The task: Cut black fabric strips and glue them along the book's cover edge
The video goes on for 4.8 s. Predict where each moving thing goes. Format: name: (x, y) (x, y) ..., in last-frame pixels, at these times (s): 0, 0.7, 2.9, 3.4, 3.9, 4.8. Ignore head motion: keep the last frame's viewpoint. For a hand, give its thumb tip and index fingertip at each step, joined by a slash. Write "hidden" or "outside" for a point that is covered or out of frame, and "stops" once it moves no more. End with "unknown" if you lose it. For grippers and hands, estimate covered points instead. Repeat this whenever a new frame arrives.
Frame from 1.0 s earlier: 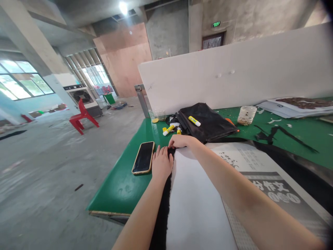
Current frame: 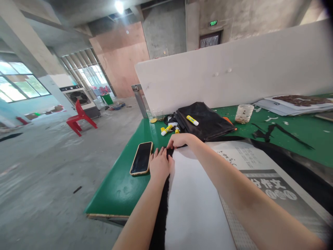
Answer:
left hand: (169, 156)/(167, 149) (170, 157)/(166, 149) (172, 159)/(169, 150) (175, 159)/(170, 148) (179, 162)/(172, 151) (183, 165)/(172, 150)

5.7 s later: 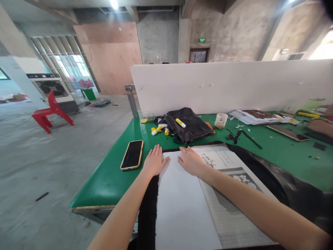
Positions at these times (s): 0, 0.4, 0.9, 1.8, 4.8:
right hand: (179, 157)/(181, 149) (181, 151)/(181, 145) (181, 149)/(181, 145) (179, 159)/(169, 153) unknown

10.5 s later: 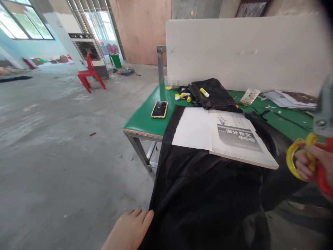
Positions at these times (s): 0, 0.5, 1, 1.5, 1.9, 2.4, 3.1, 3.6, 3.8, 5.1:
smartphone in yellow case: (160, 109) (160, 109) (162, 106) (158, 99) (160, 99) (156, 98) (159, 97) (166, 93) (168, 94) (174, 96)
large black fabric sheet: (211, 194) (192, 167) stops
left hand: (138, 229)/(152, 220) (162, 157)/(165, 151) (167, 115)/(155, 105) (162, 109)/(152, 102) (164, 110)/(154, 99) (161, 110)/(152, 97) (162, 111)/(154, 95) (167, 107)/(159, 92) (168, 108)/(161, 92) (173, 112)/(168, 95)

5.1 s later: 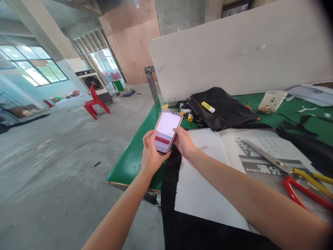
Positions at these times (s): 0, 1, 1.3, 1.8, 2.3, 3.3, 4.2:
smartphone in yellow case: (166, 132) (164, 132) (164, 132) (164, 131) (153, 136) (156, 138) (154, 142)
scissors with red and yellow handles: (289, 172) (289, 172) (289, 172) (289, 172) (289, 172) (289, 172) (301, 165)
large black fabric sheet: (219, 236) (219, 236) (219, 236) (219, 236) (219, 236) (219, 236) outside
left hand: (170, 150)/(157, 131) (168, 148)/(155, 130) (168, 148)/(155, 131) (167, 148)/(155, 131) (160, 147)/(146, 134) (161, 145)/(149, 137) outside
right hand: (174, 129)/(169, 126) (169, 132)/(168, 129) (170, 133)/(168, 130) (171, 134)/(168, 130) (176, 127)/(177, 119) unknown

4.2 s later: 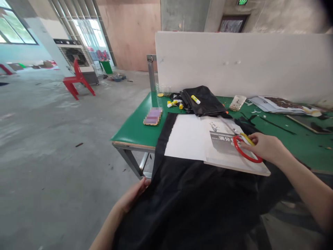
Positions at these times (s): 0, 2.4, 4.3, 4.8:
scissors with red and yellow handles: (240, 136) (169, 121) (97, 180) (134, 168)
large black fabric sheet: (200, 198) (202, 209) (218, 208) (210, 202)
left hand: (147, 177)/(157, 183) (155, 183)/(157, 189) (118, 188)/(114, 182) (147, 173)/(145, 170)
right hand: (242, 145)/(249, 142) (171, 129)/(167, 118) (163, 179)/(167, 167) (153, 175)/(154, 174)

